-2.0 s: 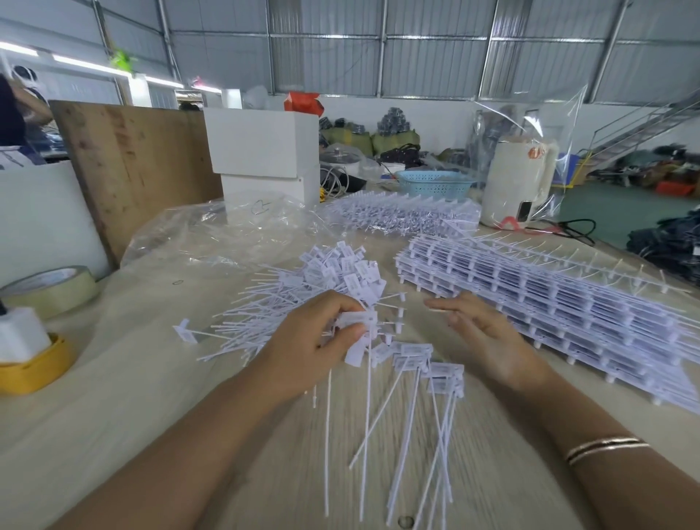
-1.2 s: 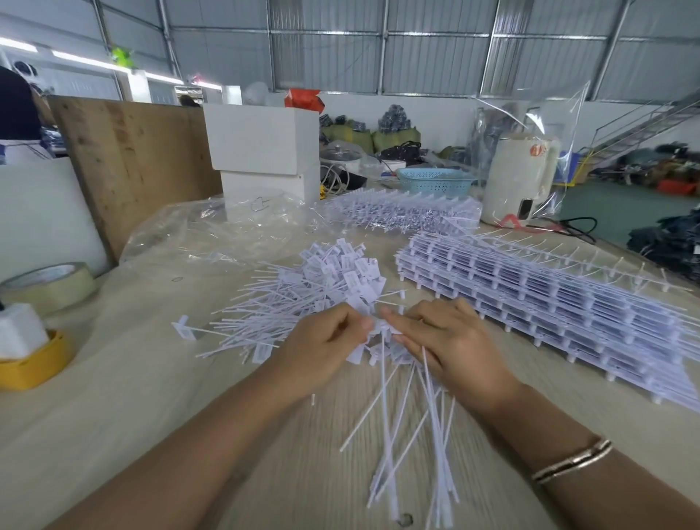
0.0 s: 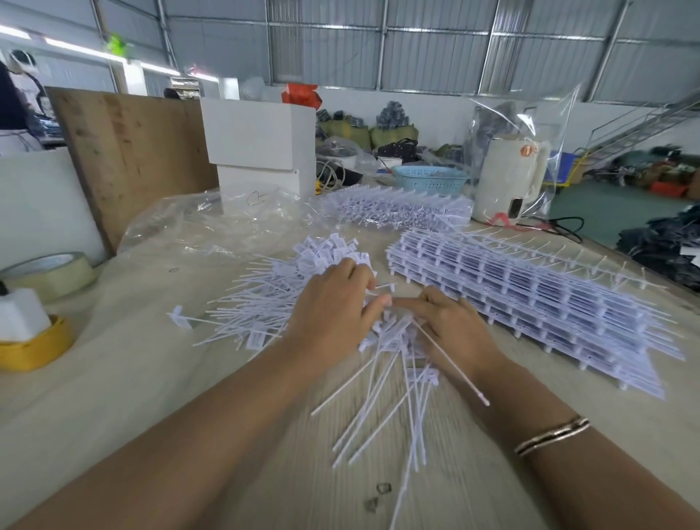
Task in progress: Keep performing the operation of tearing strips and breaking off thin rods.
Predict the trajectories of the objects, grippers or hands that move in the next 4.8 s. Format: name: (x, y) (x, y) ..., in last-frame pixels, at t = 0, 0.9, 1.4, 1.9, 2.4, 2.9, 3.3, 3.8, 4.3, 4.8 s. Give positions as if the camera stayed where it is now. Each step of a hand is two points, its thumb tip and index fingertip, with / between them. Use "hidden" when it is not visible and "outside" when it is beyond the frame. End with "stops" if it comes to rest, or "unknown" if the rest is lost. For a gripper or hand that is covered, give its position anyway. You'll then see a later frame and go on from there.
pile of loose white plastic ties: (295, 284) (295, 284) (295, 284) (295, 284) (316, 289) (314, 281) (302, 282) (298, 279) (310, 277) (315, 276)
small bunch of white plastic ties: (388, 382) (396, 382) (401, 321) (327, 284) hidden hidden hidden hidden hidden hidden
left hand: (391, 287)/(374, 282) (427, 401)/(367, 372) (365, 335)/(375, 322) (301, 281)/(313, 259) (303, 348)/(311, 258) (294, 330)/(313, 257) (260, 335)/(219, 335) (298, 314)/(295, 347) (317, 341)/(323, 259) (287, 325)/(293, 265)
right hand: (419, 324)/(385, 291) (445, 313)/(407, 298) (480, 299)/(456, 284) (468, 299)/(441, 286) (374, 326)/(379, 285) (350, 334)/(333, 278) (343, 346)/(311, 299) (285, 308)/(292, 350) (335, 328)/(336, 329) (350, 347)/(334, 330)

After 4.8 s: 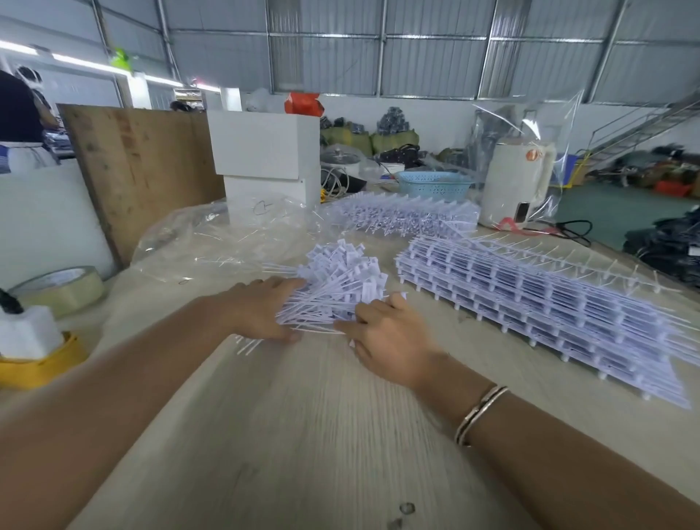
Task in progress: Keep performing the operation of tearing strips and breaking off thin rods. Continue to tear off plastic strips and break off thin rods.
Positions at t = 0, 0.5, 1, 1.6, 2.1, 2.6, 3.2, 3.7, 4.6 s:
stack of white plastic tie strips: (539, 301) (539, 301) (539, 289) (533, 289) (525, 290) (520, 292) (515, 298) (516, 302) (521, 303)
left hand: (300, 337)/(304, 276) (428, 335)/(435, 317) (470, 302)/(477, 306) (471, 303)/(474, 300) (465, 299)/(474, 302) (470, 298)/(477, 314) (478, 301)/(484, 320) (480, 302)/(485, 321) (509, 288)/(507, 267)
right hand: (364, 358)/(347, 342) (455, 313)/(440, 310) (503, 301)/(502, 298) (477, 296)/(478, 303) (493, 304)/(468, 291) (505, 270)/(495, 249) (520, 270)/(527, 277) (532, 270)/(538, 278) (535, 251)/(531, 260)

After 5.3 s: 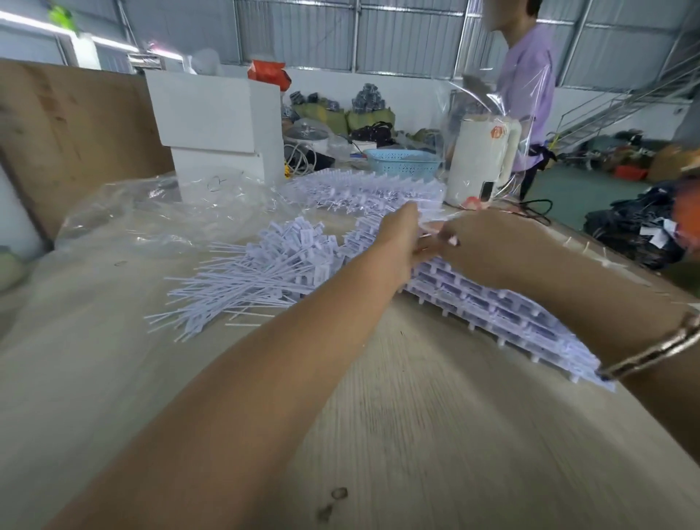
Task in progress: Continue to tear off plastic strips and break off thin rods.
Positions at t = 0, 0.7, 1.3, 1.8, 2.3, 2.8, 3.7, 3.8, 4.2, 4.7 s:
comb-like white plastic tie strip: (427, 238) (271, 325) (228, 344) (220, 350) (197, 349) (208, 353) (214, 344) (213, 344) (212, 343) (236, 348)
white plastic tie with tag: hidden hidden hidden hidden (396, 317) (397, 418) stops
white plastic tie with tag: hidden hidden hidden hidden hidden hidden (396, 318) (393, 328) (407, 427) (407, 427)
left hand: (416, 208)/(428, 215) (319, 295)/(304, 325) (342, 323)/(341, 311) (339, 351)/(338, 344) (337, 353)/(336, 347) (311, 357)/(332, 340) (335, 334)/(335, 330) (334, 336)/(336, 329) (311, 338)/(329, 319) (341, 337)/(350, 309)
right hand: (432, 236)/(439, 244) (396, 255)/(394, 241) (363, 307)/(365, 324) (350, 348)/(354, 334) (382, 311)/(361, 309) (386, 347)/(349, 322) (379, 310)/(375, 325) (379, 315)/(363, 314) (397, 343)/(357, 330) (352, 338)/(339, 318)

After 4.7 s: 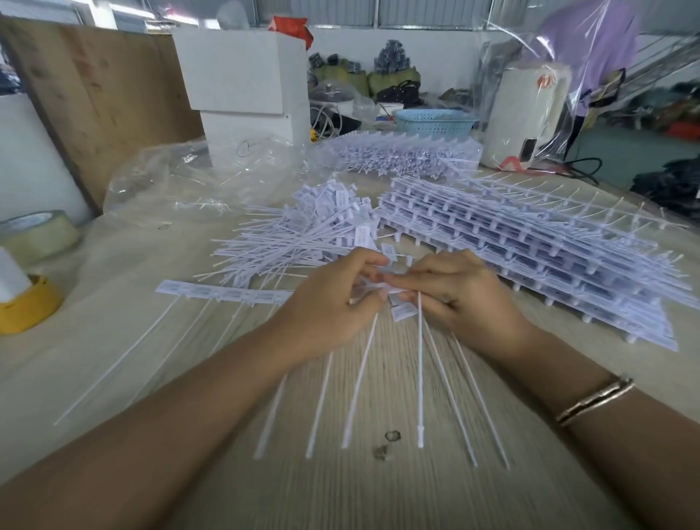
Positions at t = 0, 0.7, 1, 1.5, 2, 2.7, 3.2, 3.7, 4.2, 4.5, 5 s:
comb-like white plastic tie strip: (284, 301) (274, 293) (272, 294) (289, 297) (285, 297) (291, 291) (291, 294) (313, 295) (313, 296) (313, 293) (318, 296)
white plastic tie with tag: hidden (458, 261) (461, 348) (484, 367) stops
white plastic tie with tag: hidden hidden hidden hidden (428, 313) (523, 210) (409, 358) stops
white plastic tie with tag: hidden hidden hidden hidden hidden hidden hidden (437, 352) (449, 277) (487, 297) (444, 370)
left hand: (385, 291)/(394, 264) (377, 285)/(383, 282) (377, 290)/(381, 277) (379, 289)/(391, 264) (375, 294)/(376, 289) (378, 291)/(382, 279) (380, 286)/(373, 265) (375, 284)/(378, 277) (379, 298)/(381, 287) (374, 287)/(379, 274) (373, 295)/(373, 266)
right hand: (397, 292)/(383, 273) (437, 261)/(423, 271) (432, 299)/(407, 277) (389, 308)/(372, 276) (404, 291)/(393, 280) (461, 236)/(452, 254) (434, 286)/(404, 262) (406, 280)/(394, 262) (411, 282)/(395, 284) (436, 269)/(415, 257) (426, 282)/(396, 255)

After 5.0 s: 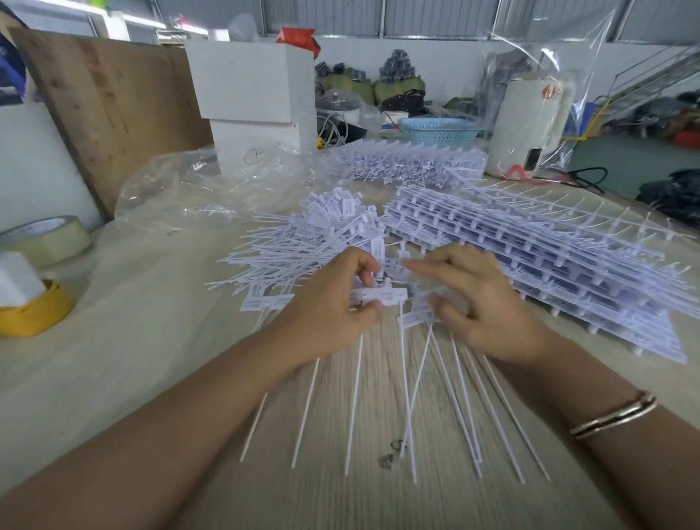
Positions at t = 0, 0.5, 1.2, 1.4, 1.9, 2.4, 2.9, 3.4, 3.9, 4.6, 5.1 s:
comb-like white plastic tie strip: (325, 303) (337, 306) (336, 298) (336, 299) (352, 309) (356, 297) (360, 295) (368, 288) (342, 290) (378, 293) (369, 298)
white plastic tie with tag: hidden hidden (468, 274) (467, 318) (424, 379) stops
white plastic tie with tag: hidden hidden hidden hidden hidden (459, 327) (462, 284) (518, 240) (456, 322) (424, 378) (424, 378)
white plastic tie with tag: hidden hidden hidden hidden hidden hidden hidden hidden hidden (433, 364) (475, 309)
left hand: (380, 303)/(379, 274) (395, 300)/(396, 274) (380, 286)/(380, 287) (384, 290)/(394, 273) (394, 304)/(401, 277) (388, 304)/(383, 294) (396, 305)/(394, 292) (403, 296)/(404, 279) (376, 293)/(378, 276) (388, 291)/(388, 284) (390, 303)/(381, 302)
right hand: (432, 290)/(402, 263) (403, 312)/(382, 284) (437, 273)/(422, 286) (442, 285)/(419, 266) (404, 303)/(380, 286) (407, 299)/(395, 279) (419, 286)/(403, 280) (427, 267)/(430, 300) (448, 281)/(431, 246) (412, 290)/(396, 274) (413, 296)/(402, 274)

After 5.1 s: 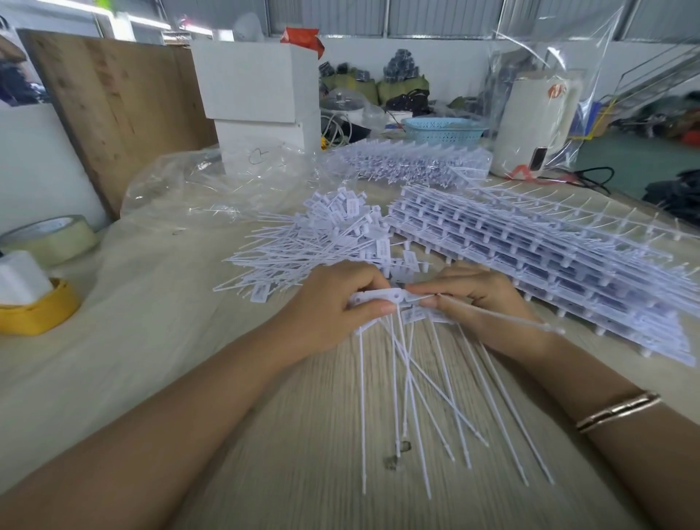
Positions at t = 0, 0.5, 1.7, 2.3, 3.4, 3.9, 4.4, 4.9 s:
comb-like white plastic tie strip: (374, 298) (368, 300) (387, 290) (374, 294) hidden hidden hidden hidden
white plastic tie with tag: (481, 310) (538, 225) (460, 387) (460, 387) hidden hidden hidden hidden
white plastic tie with tag: hidden hidden (476, 338) (513, 246) hidden hidden hidden hidden
handful of white plastic ties: hidden hidden hidden hidden (382, 339) (367, 257) (346, 244) hidden
white plastic tie with tag: hidden hidden hidden hidden hidden (374, 337) (374, 337) (391, 258)
left hand: (395, 303)/(385, 303) (390, 300)/(386, 304) (392, 295)/(389, 292) (379, 287)/(379, 292) (438, 357)/(362, 344) (353, 264)/(354, 248) (346, 264)/(354, 225) (372, 273)/(360, 278)
right hand: (418, 297)/(407, 274) (471, 252)/(463, 274) (415, 292)/(404, 276) (480, 243)/(460, 242) (426, 338)/(388, 346) (492, 263)/(458, 258) (480, 269)/(447, 266) (471, 278)/(441, 275)

